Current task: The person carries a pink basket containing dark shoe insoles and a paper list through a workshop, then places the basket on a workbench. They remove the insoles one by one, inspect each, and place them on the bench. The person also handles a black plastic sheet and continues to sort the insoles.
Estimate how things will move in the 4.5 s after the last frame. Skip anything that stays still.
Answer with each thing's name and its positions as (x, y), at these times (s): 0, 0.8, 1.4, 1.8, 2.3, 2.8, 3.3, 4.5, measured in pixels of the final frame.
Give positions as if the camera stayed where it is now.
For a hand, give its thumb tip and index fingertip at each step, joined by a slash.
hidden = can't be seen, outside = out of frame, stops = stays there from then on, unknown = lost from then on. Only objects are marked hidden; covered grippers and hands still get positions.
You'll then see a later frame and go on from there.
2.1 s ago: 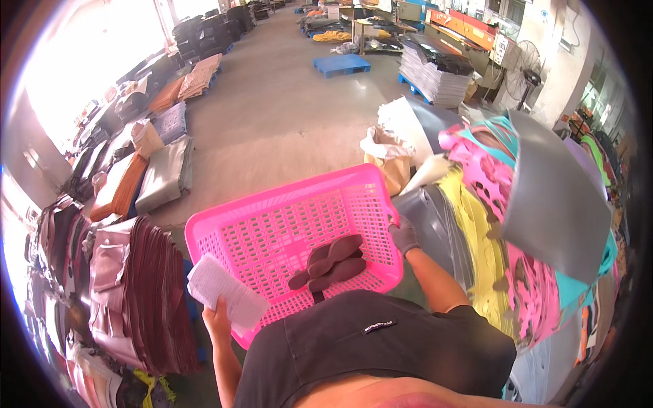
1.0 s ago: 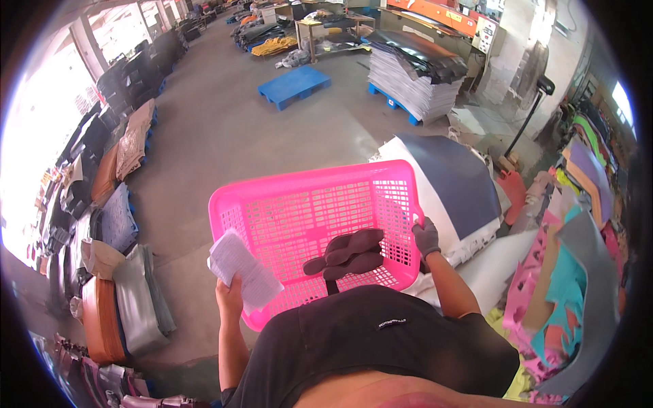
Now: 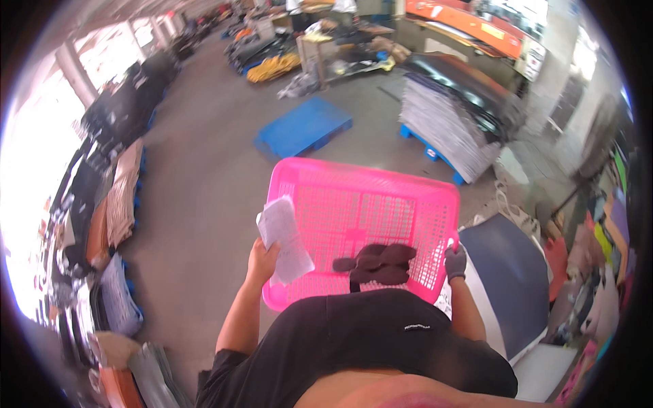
pink plastic basket: (359, 233) (339, 110) (349, 74) (359, 53) (364, 43) (360, 38) (352, 32) (335, 28)
white paper list: (285, 239) (297, 100) (316, 74) (330, 48) (339, 37) (338, 35) (330, 30) (316, 30)
left hand: (276, 244)/(275, 240) (292, 100)/(291, 103) (314, 73)/(313, 75) (328, 47)/(326, 48) (337, 36)/(335, 38) (337, 34)/(335, 36) (329, 29)/(327, 31) (314, 29)/(313, 31)
right hand: (448, 247)/(448, 248) (408, 137)/(408, 140) (398, 80)/(400, 84) (405, 67)/(405, 68) (402, 56)/(402, 57) (396, 46)/(396, 47) (385, 39)/(385, 39) (359, 27)/(361, 28)

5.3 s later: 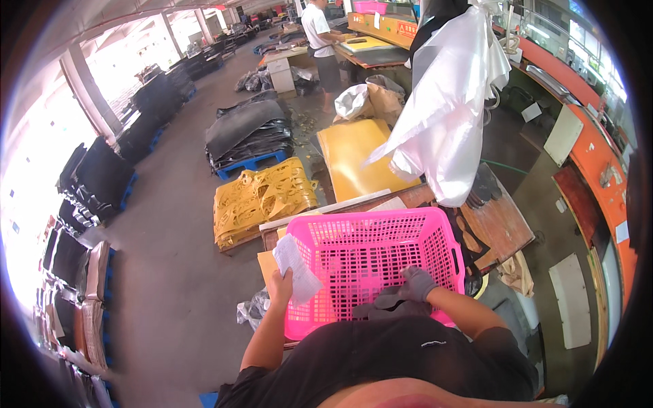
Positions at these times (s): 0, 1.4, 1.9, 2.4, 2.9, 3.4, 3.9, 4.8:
dark rigid insole form: (392, 299) (393, 297) (394, 297) (392, 294) (392, 294) (389, 284) (407, 222) (398, 235)
right hand: (402, 290)/(404, 269) (404, 313)/(394, 305) (405, 313)/(403, 301) (402, 304)/(400, 282) (399, 302)/(395, 287) (394, 289)/(396, 282) (413, 204)/(395, 210) (402, 214)/(383, 222)

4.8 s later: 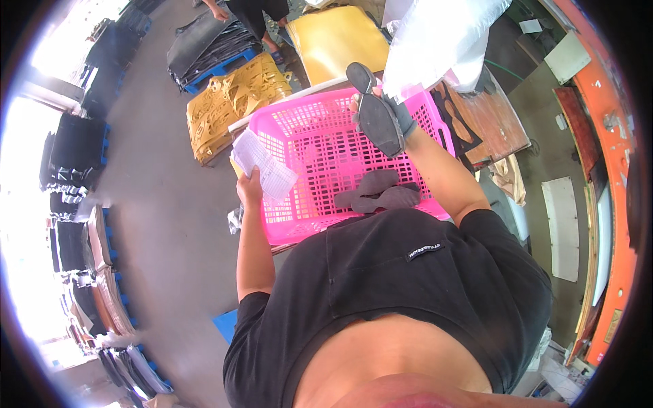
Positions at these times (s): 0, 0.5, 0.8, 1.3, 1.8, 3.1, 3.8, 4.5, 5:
white paper list: (263, 165) (263, 164) (263, 165) (260, 167) (254, 169) (263, 169) (267, 168) (265, 168) (273, 152)
dark rigid insole form: (375, 111) (375, 119) (371, 127) (414, 146) (499, 141) (368, 174) (355, 191) (361, 185) (377, 186)
left hand: (255, 167)/(254, 168) (255, 168)/(254, 168) (255, 167)/(254, 168) (252, 168)/(253, 167) (248, 170)/(249, 169) (256, 173)/(254, 176) (258, 170)/(256, 176) (257, 171)/(255, 176) (275, 169)/(275, 164)
right hand: (378, 88)/(356, 97) (369, 98)/(358, 105) (364, 106)/(357, 109) (396, 123)/(384, 131) (490, 127)/(477, 130) (364, 186)/(365, 178) (369, 198)/(370, 175) (373, 183)/(367, 161) (356, 170)/(356, 153)

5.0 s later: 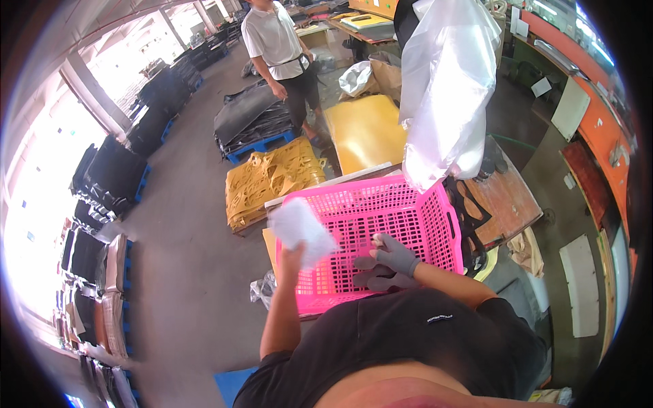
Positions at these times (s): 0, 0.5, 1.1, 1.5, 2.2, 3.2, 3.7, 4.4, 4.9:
pink plastic basket: (367, 243) (367, 243) (367, 243) (371, 249) (420, 239) (485, 229) (480, 213) (477, 211) (483, 208)
white paper list: (302, 231) (372, 247) (369, 233) (285, 248) (330, 211) (393, 222) (428, 216) (409, 239) (393, 238)
left hand: (301, 245)/(302, 242) (365, 261)/(371, 258) (359, 254)/(363, 248) (279, 262)/(279, 258) (325, 219)/(325, 212) (395, 232)/(394, 229) (425, 226)/(429, 225) (409, 243)/(412, 240) (393, 248)/(395, 244)
right hand: (372, 253)/(374, 238) (380, 234)/(374, 234) (393, 218)/(387, 216) (452, 243)/(455, 235) (502, 262)/(505, 255) (548, 225)/(549, 223) (546, 207)/(549, 206) (536, 201)/(546, 194) (488, 220)/(495, 207)

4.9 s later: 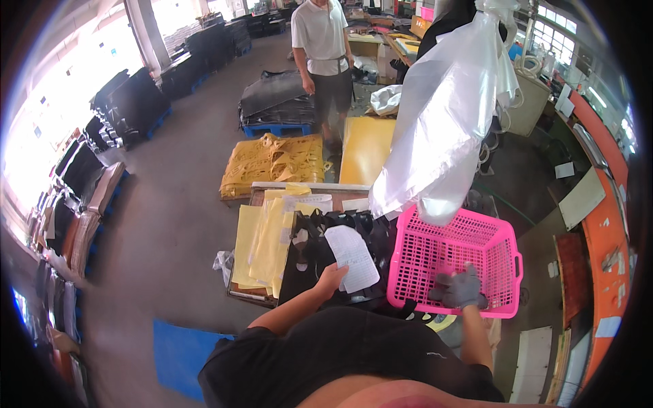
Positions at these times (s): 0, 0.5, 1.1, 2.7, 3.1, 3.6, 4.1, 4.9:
white paper list: (352, 258) (344, 264) (350, 267) (335, 236) (336, 248) (323, 247) (313, 250) (306, 249)
left hand: (347, 267)/(352, 264) (340, 273)/(343, 265) (341, 277)/(348, 269) (265, 267)/(265, 266) (274, 291)/(271, 288) (303, 261)/(306, 265) (295, 262)/(298, 267) (284, 262)/(285, 269)
right hand: (453, 277)/(466, 267) (391, 300)/(402, 284) (379, 286)/(382, 278) (334, 250)/(334, 247) (335, 259)/(333, 255) (328, 259)/(327, 254) (335, 255)/(331, 252) (340, 245)/(330, 247)

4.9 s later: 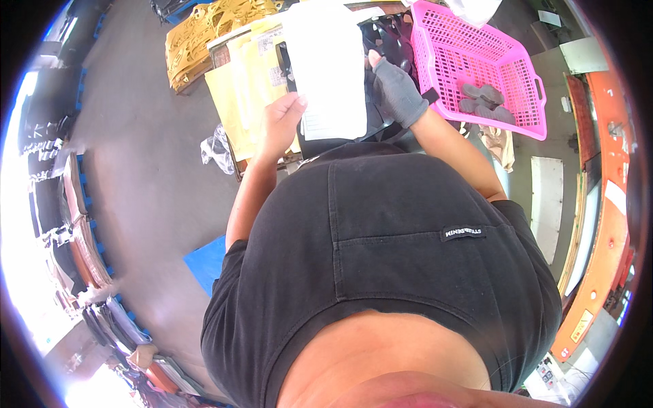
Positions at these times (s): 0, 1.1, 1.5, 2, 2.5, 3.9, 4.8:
white paper list: (326, 71) (288, 79) (293, 73) (300, 70) (299, 72) (333, 79) (333, 81)
white paper list: hidden (369, 67) (366, 65) (364, 64) (359, 65) (372, 92) (372, 93)
left hand: (303, 98)/(307, 108) (267, 98)/(272, 110) (274, 96)/(278, 107) (282, 91)/(284, 104) (281, 95)/(288, 100) (304, 99)/(309, 102) (308, 101)/(310, 112)
right hand: (371, 55)/(356, 61) (398, 51)/(387, 50) (395, 47)/(385, 47) (390, 49)/(379, 50) (384, 46)/(375, 51) (374, 62)/(363, 59) (365, 57)/(354, 57)

